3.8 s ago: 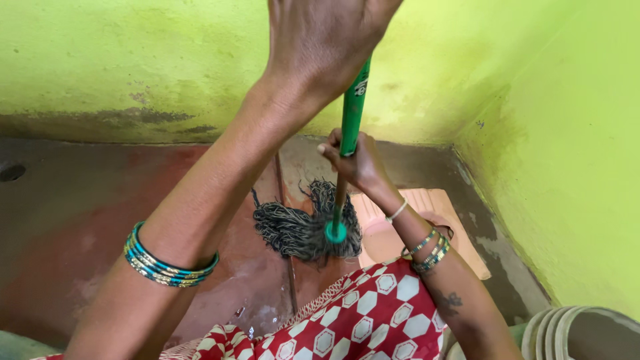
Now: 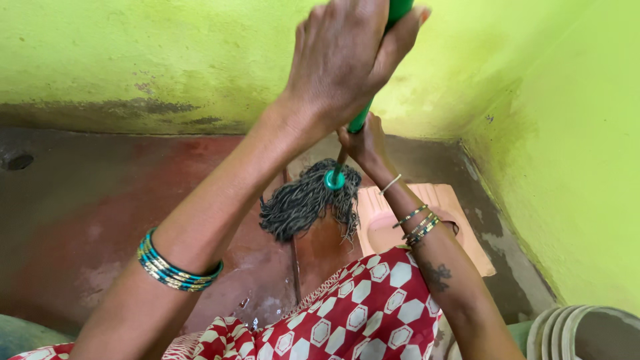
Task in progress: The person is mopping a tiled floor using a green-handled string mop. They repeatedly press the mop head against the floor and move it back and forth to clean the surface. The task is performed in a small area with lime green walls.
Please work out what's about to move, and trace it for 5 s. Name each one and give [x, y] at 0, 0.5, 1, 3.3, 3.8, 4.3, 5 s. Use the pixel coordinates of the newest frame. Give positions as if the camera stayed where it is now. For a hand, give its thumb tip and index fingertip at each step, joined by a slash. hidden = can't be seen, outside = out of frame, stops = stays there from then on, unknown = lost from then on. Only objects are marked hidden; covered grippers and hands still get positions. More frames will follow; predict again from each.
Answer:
green-handled string mop: [355, 128] [350, 158] [365, 115] [345, 149] [354, 139] [349, 147] [333, 121]
right hand: [338, 124]/[345, 123] [319, 154]/[334, 164] [330, 124]/[340, 130] [316, 149]/[330, 158] [324, 136]/[336, 117] [318, 141]/[332, 150] [305, 122]/[317, 127]

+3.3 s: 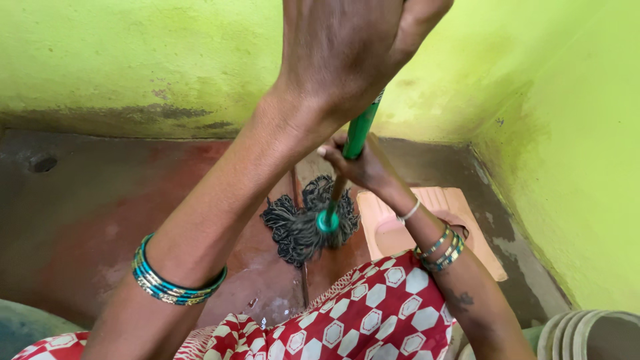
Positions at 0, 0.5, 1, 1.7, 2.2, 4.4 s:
green-handled string mop: [351, 153] [361, 143] [356, 152] [340, 125] [353, 129] [350, 122]
right hand: [323, 153]/[336, 162] [331, 140]/[342, 121] [325, 145]/[338, 154] [311, 126]/[323, 131] [326, 122]/[339, 128] [324, 115]/[333, 121]

